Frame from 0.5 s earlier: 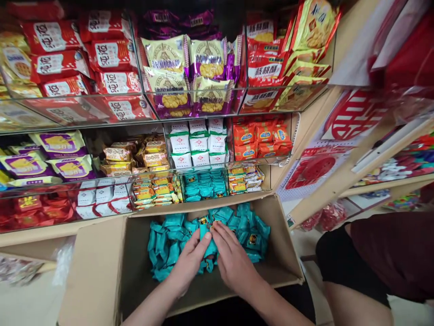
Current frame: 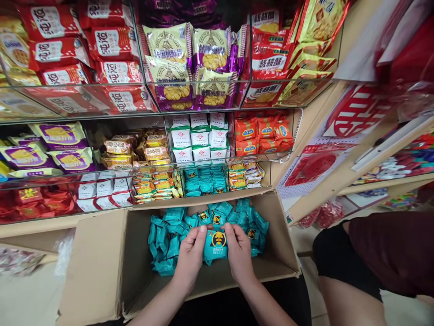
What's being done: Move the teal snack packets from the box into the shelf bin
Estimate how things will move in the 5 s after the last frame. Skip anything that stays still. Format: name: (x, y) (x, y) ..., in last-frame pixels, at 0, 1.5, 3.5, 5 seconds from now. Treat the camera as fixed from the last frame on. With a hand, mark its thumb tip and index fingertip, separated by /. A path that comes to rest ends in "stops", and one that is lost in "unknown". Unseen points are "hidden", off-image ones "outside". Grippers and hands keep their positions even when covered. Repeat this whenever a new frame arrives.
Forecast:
teal snack packet: (216, 244) (217, 231) hidden hidden
left hand: (208, 229)/(213, 227) (210, 221)/(211, 223) (146, 200)/(146, 208) (145, 199)/(144, 207)
right hand: (228, 226)/(224, 237) (218, 241)/(217, 237) unknown

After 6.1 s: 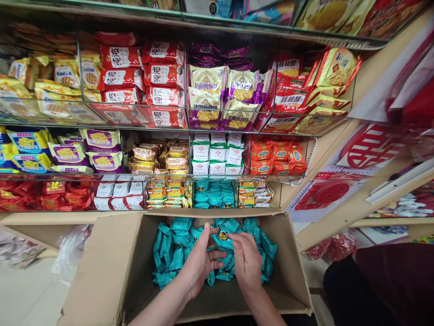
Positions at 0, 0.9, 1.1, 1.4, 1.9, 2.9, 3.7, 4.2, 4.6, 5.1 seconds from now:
teal snack packet: (224, 240) (220, 255) (224, 230) (219, 197) hidden hidden hidden hidden hidden hidden
left hand: (213, 228)/(220, 233) (214, 242)/(218, 240) (197, 226)/(201, 219) (163, 199)/(161, 204) (161, 202)/(159, 211) (174, 235)/(184, 229) (164, 243)/(170, 229) (220, 243)/(213, 229) (219, 230)/(221, 236) (216, 233)/(214, 244)
right hand: (235, 243)/(228, 239) (223, 255)/(221, 247) (230, 234)/(231, 225) (220, 200)/(221, 194) (200, 188)/(202, 185) unknown

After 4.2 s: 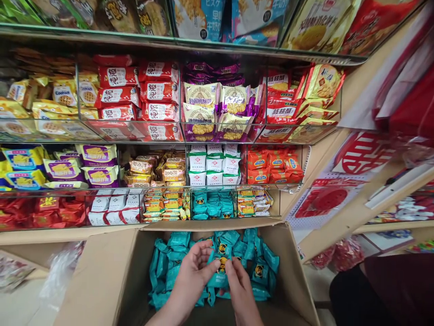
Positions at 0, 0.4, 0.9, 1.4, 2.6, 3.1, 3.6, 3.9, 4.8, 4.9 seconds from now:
teal snack packet: (220, 269) (226, 266) (225, 271) (227, 268) (226, 235) (203, 204) hidden hidden hidden hidden
left hand: (219, 260)/(212, 245) (217, 246)/(220, 252) (215, 249)/(213, 261) (212, 249)/(211, 260) (184, 237)/(185, 231) (163, 217)/(161, 224) stops
right hand: (228, 262)/(222, 259) (235, 253)/(228, 255) (241, 258)/(237, 265) (245, 254)/(240, 264) (233, 245)/(232, 234) (205, 206)/(205, 203) (199, 205)/(203, 201) (199, 205)/(203, 201) (227, 239)/(230, 232) (227, 242)/(229, 235)

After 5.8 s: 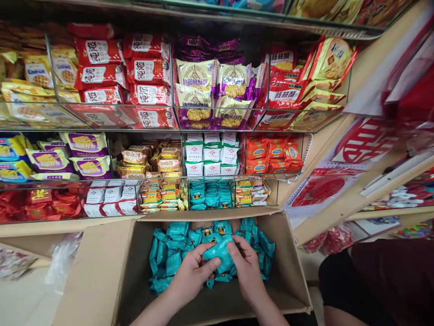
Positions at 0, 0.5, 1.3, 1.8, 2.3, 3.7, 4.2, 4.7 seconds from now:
teal snack packet: (221, 253) (220, 247) (215, 259) (221, 201) (197, 197) hidden hidden hidden
left hand: (221, 258)/(221, 247) (217, 249)/(215, 233) (212, 272)/(215, 244) (156, 204)/(157, 199) (152, 206)/(155, 208) (173, 273)/(188, 249) (167, 296)/(176, 270) (176, 286)/(179, 274)
right hand: (231, 244)/(228, 243) (235, 255)/(233, 241) (220, 272)/(222, 241) (225, 205)/(229, 202) (199, 192)/(201, 193) (320, 236)/(358, 224) (321, 258)/(363, 246) (253, 265)/(254, 249)

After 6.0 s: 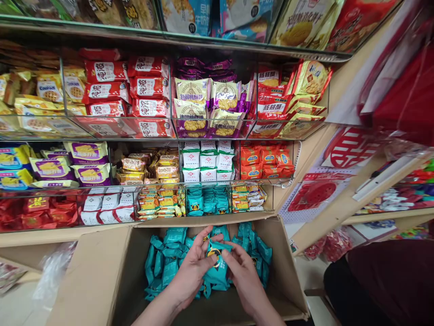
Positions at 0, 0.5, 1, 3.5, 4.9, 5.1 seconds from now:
left hand: (220, 253)/(214, 226) (220, 262)/(218, 247) (220, 256)/(220, 256) (155, 212)/(153, 221) (156, 213)/(154, 220) (160, 220)/(164, 214)
right hand: (228, 247)/(225, 245) (234, 246)/(234, 254) (222, 261)/(220, 254) unknown

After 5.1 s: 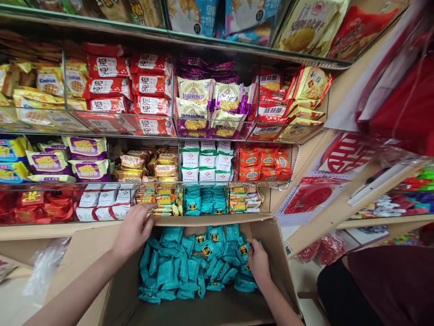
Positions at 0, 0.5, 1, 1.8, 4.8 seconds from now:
teal snack packet: (245, 251) (216, 262) (216, 280) (206, 268) hidden
left hand: (157, 220)/(162, 213) (211, 252)/(211, 249) (205, 262)/(207, 260) (205, 254)/(205, 252) (153, 211)/(152, 217)
right hand: (251, 247)/(246, 241) (228, 251)/(225, 244) (232, 254)/(223, 262) (205, 285)/(204, 274) (209, 204)/(211, 196)

